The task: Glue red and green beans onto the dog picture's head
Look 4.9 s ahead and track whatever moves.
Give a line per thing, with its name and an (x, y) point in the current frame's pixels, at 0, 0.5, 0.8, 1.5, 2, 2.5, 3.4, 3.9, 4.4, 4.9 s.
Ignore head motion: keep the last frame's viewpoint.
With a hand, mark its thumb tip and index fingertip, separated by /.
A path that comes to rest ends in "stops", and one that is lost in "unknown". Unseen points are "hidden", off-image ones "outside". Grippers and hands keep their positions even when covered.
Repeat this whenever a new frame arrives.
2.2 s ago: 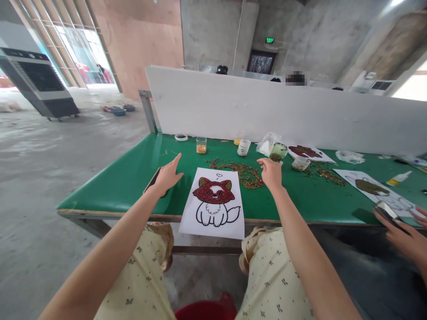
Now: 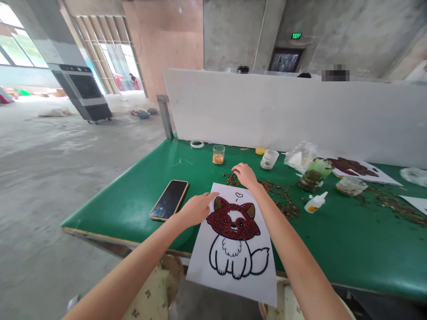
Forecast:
small red bean: hidden (225, 175) (225, 173) (235, 206) (232, 211) (235, 211) (232, 209) stops
left hand: (205, 206)/(219, 194) (210, 209)/(216, 185) (209, 209)/(217, 186) (208, 202)/(213, 186) (208, 203)/(215, 196) (210, 205)/(214, 198) stops
right hand: (235, 171)/(233, 171) (227, 174)/(228, 176) (226, 171)/(227, 173) (236, 209)/(237, 211) (233, 213)/(234, 216) (236, 214)/(237, 216) (234, 213)/(235, 215) (234, 210)/(235, 213) stops

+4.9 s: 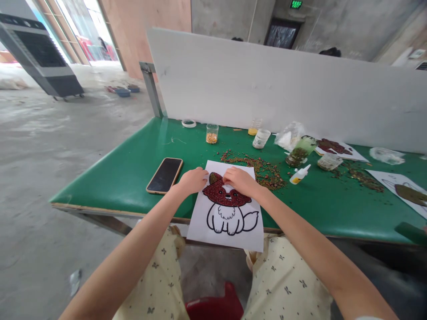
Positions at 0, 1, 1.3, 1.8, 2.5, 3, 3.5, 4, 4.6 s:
small red bean: hidden hidden hidden hidden (260, 151) (260, 151) (243, 152) (228, 184) (227, 184)
left hand: (206, 179)/(208, 176) (200, 172)/(212, 168) (208, 168)/(212, 166) (206, 169)/(213, 167) (206, 170)/(210, 169) stops
right hand: (225, 182)/(225, 184) (262, 156)/(258, 153) (275, 154)/(270, 151) (265, 155)/(264, 150) (262, 152)/(260, 152) (261, 152)/(260, 153) (245, 154)/(244, 157) (230, 185)/(229, 188) (228, 184)/(228, 185)

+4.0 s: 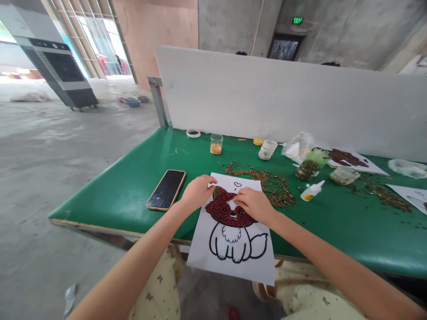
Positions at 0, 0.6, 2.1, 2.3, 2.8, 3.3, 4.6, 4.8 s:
left hand: (213, 186)/(217, 184) (212, 186)/(216, 185) (213, 189)/(216, 188) (213, 189)/(216, 187) (212, 188)/(217, 188) (213, 188)/(217, 180) (232, 190)/(238, 184) (231, 189)/(236, 188)
right hand: (236, 201)/(235, 204) (234, 200)/(234, 201) (234, 197)/(234, 200) (240, 185)/(240, 188) (271, 164)/(269, 166) (270, 164)/(268, 163) (233, 185)/(235, 183) (232, 184)/(235, 182)

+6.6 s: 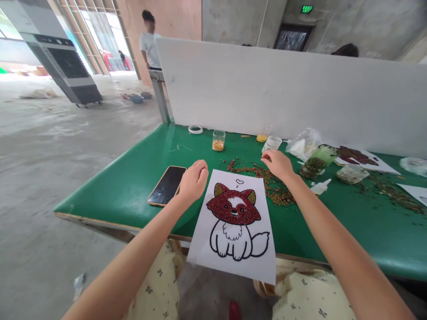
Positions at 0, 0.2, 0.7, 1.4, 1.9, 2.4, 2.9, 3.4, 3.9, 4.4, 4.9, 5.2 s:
small red bean: hidden hidden hidden (249, 166) (250, 164) (241, 192) (234, 197) stops
left hand: (205, 170)/(207, 177) (208, 173)/(208, 182) (210, 180)/(213, 180) stops
right hand: (263, 158)/(262, 159) (258, 163)/(258, 165) (250, 166)/(250, 168) (252, 165)/(252, 169) (252, 164)/(251, 166) (243, 193)/(243, 196) (236, 199)/(237, 201) (238, 197)/(238, 199) (240, 197)/(238, 200) stops

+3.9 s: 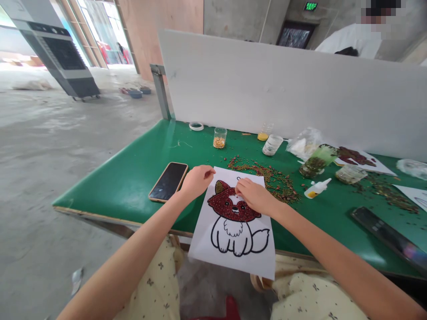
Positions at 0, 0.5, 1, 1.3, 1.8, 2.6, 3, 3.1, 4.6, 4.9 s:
left hand: (212, 174)/(216, 175) (212, 175)/(216, 176) (213, 175)/(216, 176) (213, 175)/(216, 176) (212, 175)/(216, 176) (213, 175)/(217, 176) (222, 183)/(227, 181) (221, 183)/(226, 181) (205, 173)/(208, 163) (206, 172)/(208, 162)
right hand: (241, 194)/(238, 197) (241, 194)/(238, 196) (241, 196)/(239, 199) (242, 195)/(239, 198) (238, 192)/(238, 195) (250, 179)/(250, 183) (257, 180)/(255, 184) (259, 181)/(256, 184) (291, 190)/(291, 187) (302, 191)/(297, 189)

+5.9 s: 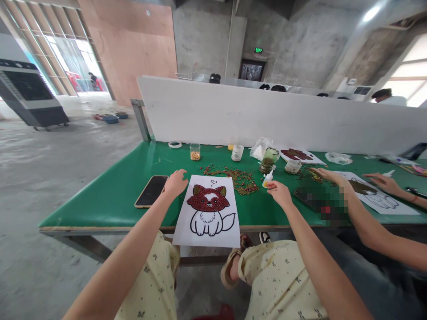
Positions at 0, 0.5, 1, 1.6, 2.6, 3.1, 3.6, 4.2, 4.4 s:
right hand: (268, 191)/(266, 187) (270, 189)/(266, 188) (264, 202)/(262, 202) (266, 197)/(265, 199) (264, 200)/(263, 202) (235, 192)/(235, 194) (214, 193)/(214, 194) stops

